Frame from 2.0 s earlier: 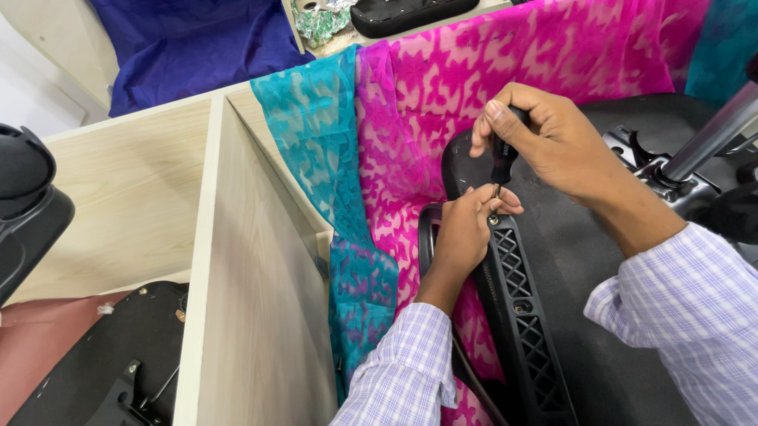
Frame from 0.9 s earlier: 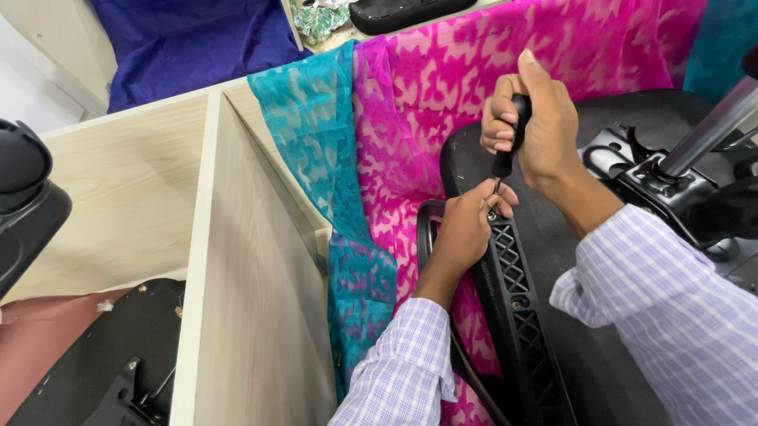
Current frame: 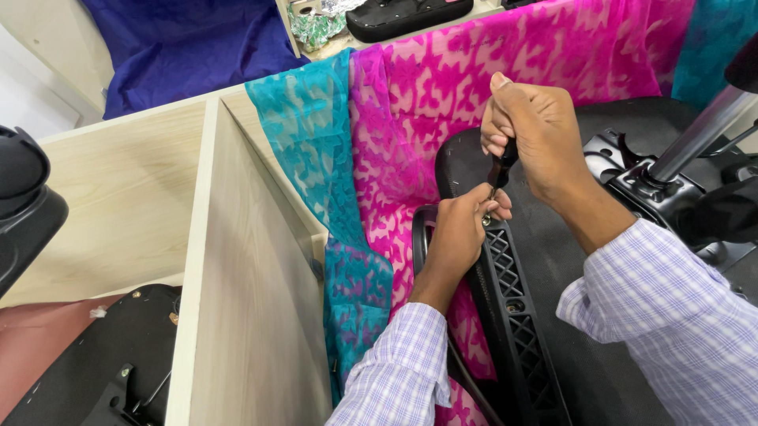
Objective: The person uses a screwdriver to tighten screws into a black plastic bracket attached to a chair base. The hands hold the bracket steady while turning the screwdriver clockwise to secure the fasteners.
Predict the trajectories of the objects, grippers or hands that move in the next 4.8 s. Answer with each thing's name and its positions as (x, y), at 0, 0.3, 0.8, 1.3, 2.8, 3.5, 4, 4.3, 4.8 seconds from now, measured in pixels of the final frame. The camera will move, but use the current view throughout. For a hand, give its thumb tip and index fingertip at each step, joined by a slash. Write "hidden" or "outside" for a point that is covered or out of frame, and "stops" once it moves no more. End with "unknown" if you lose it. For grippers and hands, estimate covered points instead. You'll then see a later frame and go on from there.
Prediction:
left hand: (489, 200)/(501, 208) (490, 200)/(501, 203) (489, 197)/(498, 204) (482, 204)/(500, 203) (499, 195)/(503, 185) (489, 198)/(503, 198) (489, 198)/(504, 197) (486, 204)/(507, 199) (483, 207)/(500, 202)
right hand: (501, 73)/(511, 132) (501, 68)/(512, 127) (503, 72)/(513, 134) (489, 85)/(516, 135) (502, 85)/(484, 114) (510, 100)/(495, 126) (503, 97)/(496, 124) (496, 117)/(481, 127) (517, 103)/(498, 140)

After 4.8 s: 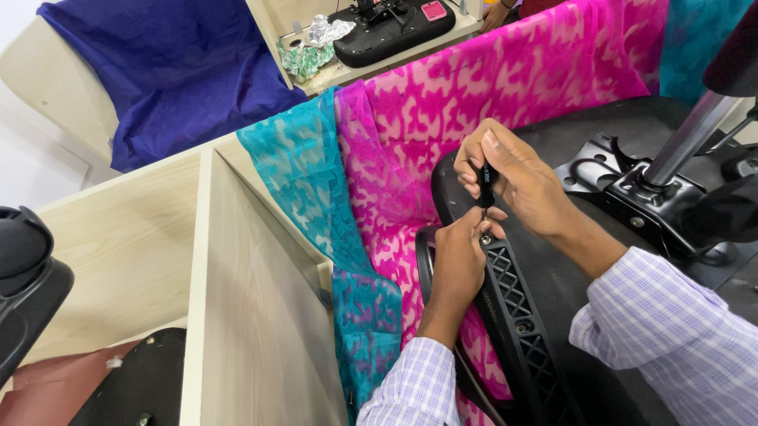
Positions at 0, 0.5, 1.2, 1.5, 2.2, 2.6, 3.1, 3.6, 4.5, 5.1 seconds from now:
small metal screw: (486, 239) (487, 244) (482, 253) stops
right hand: (495, 130)/(482, 166) (503, 119)/(501, 155) (485, 141)/(466, 152) (480, 149)/(456, 148) (472, 149)/(446, 162) (497, 143)/(467, 142) (504, 147)/(473, 141) (510, 122)/(492, 150) (488, 128)/(473, 159) (494, 121)/(480, 155)

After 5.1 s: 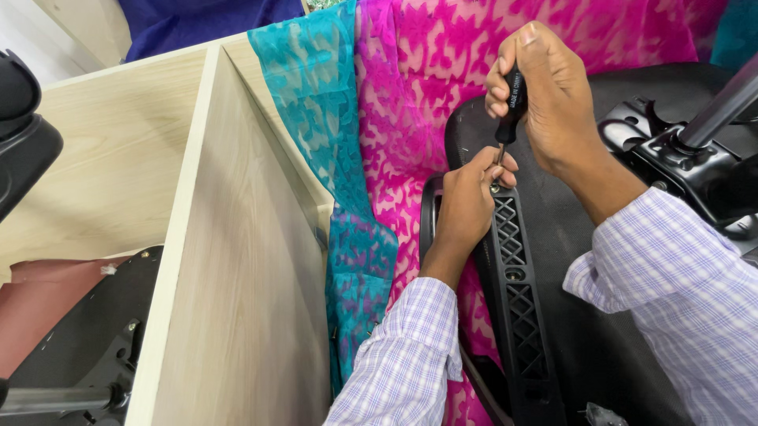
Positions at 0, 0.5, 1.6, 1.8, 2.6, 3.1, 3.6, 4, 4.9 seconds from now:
black-handled screwdriver: (510, 117) (524, 115) (519, 115) (519, 115) (503, 116) (516, 118) (515, 124) (528, 113) (531, 108)
left hand: (495, 166)/(510, 166) (502, 164)/(514, 162) (506, 155)/(516, 165) (505, 156)/(518, 164) (502, 155)/(511, 165) (502, 160)/(516, 173) (507, 162)/(516, 172) (508, 162)/(521, 168) (504, 180)/(498, 158)
right hand: (530, 32)/(507, 78) (560, 20)/(537, 71) (533, 21)/(539, 79) (535, 23)/(524, 72) (498, 19)/(513, 71) (520, 30)/(506, 81) (527, 37)/(525, 96) (552, 12)/(553, 72) (542, 55)/(533, 48)

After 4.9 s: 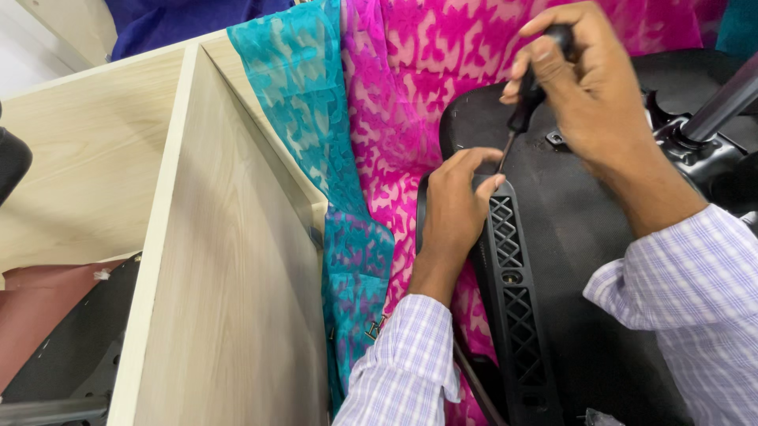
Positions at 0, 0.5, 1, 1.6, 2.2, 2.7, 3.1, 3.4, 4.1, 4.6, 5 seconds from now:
black-handled screwdriver: (527, 104) (556, 113) (533, 105) (509, 105) (505, 106) (506, 113) (502, 111) (506, 115) (509, 112) (522, 114) (528, 115)
left hand: (499, 178)/(493, 155) (493, 191)/(485, 169) (505, 178)/(490, 165) (496, 172)/(484, 169) (501, 164)/(494, 159) (494, 164)/(494, 159) (497, 171)/(497, 166) (498, 173)/(494, 160) (506, 145)/(516, 149) (503, 148)/(515, 146) (508, 153)/(519, 156)
right hand: (538, 45)/(529, 37) (599, 51)/(590, 49) (542, 53)/(536, 51) (519, 47)/(506, 52) (507, 42)/(496, 52) (526, 35)/(519, 81) (500, 40)/(489, 73) (524, 21)/(506, 70) (539, 32)/(504, 67) (525, 97)/(519, 60) (550, 95)/(524, 67)

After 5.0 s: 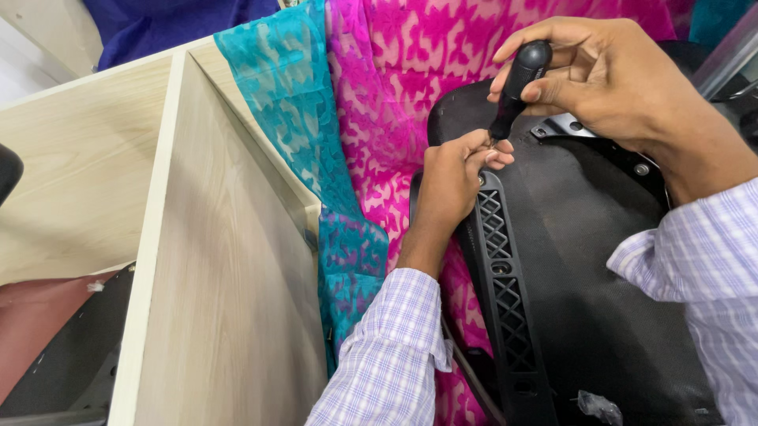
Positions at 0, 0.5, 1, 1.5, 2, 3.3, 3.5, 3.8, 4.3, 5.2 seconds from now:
black-handled screwdriver: (509, 108) (505, 104) (502, 100) (495, 102) (486, 104) (500, 104) (499, 100) (504, 110) (513, 107) (503, 106)
right hand: (528, 86)/(502, 60) (505, 86)/(497, 41) (509, 81)/(502, 51) (492, 86)/(476, 46) (489, 90)/(465, 43) (510, 97)/(484, 70) (504, 89)/(484, 53) (523, 13)/(503, 65) (523, 14)/(524, 65) (510, 3)/(530, 66)

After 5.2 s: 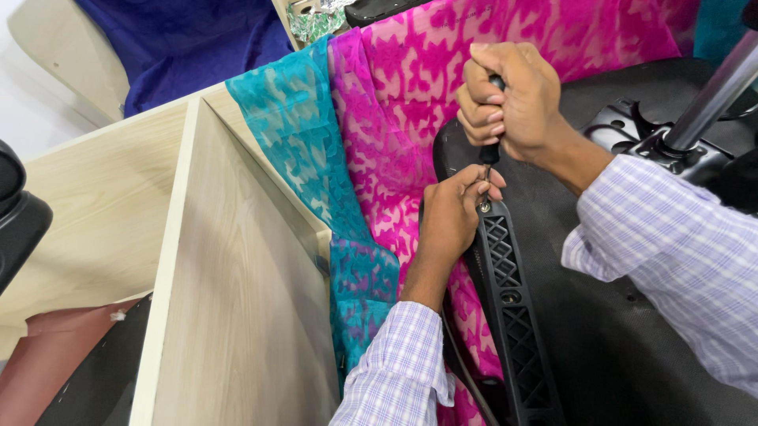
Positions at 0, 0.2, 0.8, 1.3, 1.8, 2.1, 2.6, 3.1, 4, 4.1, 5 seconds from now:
black-handled screwdriver: (490, 136) (496, 135) (498, 132) (484, 129) (486, 131) (480, 131) (486, 131) (483, 135) (479, 135) (471, 135) (481, 136)
left hand: (485, 180)/(499, 178) (483, 180)/(497, 177) (483, 179)/(496, 177) (476, 177)/(490, 173) (479, 180)/(490, 173) (480, 177)/(485, 167) (482, 179)/(493, 169) (479, 180)/(489, 166) (478, 180)/(489, 176) stops
right hand: (485, 47)/(510, 100) (487, 41)/(527, 94) (507, 38)/(515, 97) (482, 44)/(469, 100) (486, 33)/(517, 92) (460, 68)/(456, 93) (460, 96)/(463, 100) (476, 68)/(492, 108) (462, 60)/(494, 102) (460, 69)/(462, 107) (471, 118)/(473, 76)

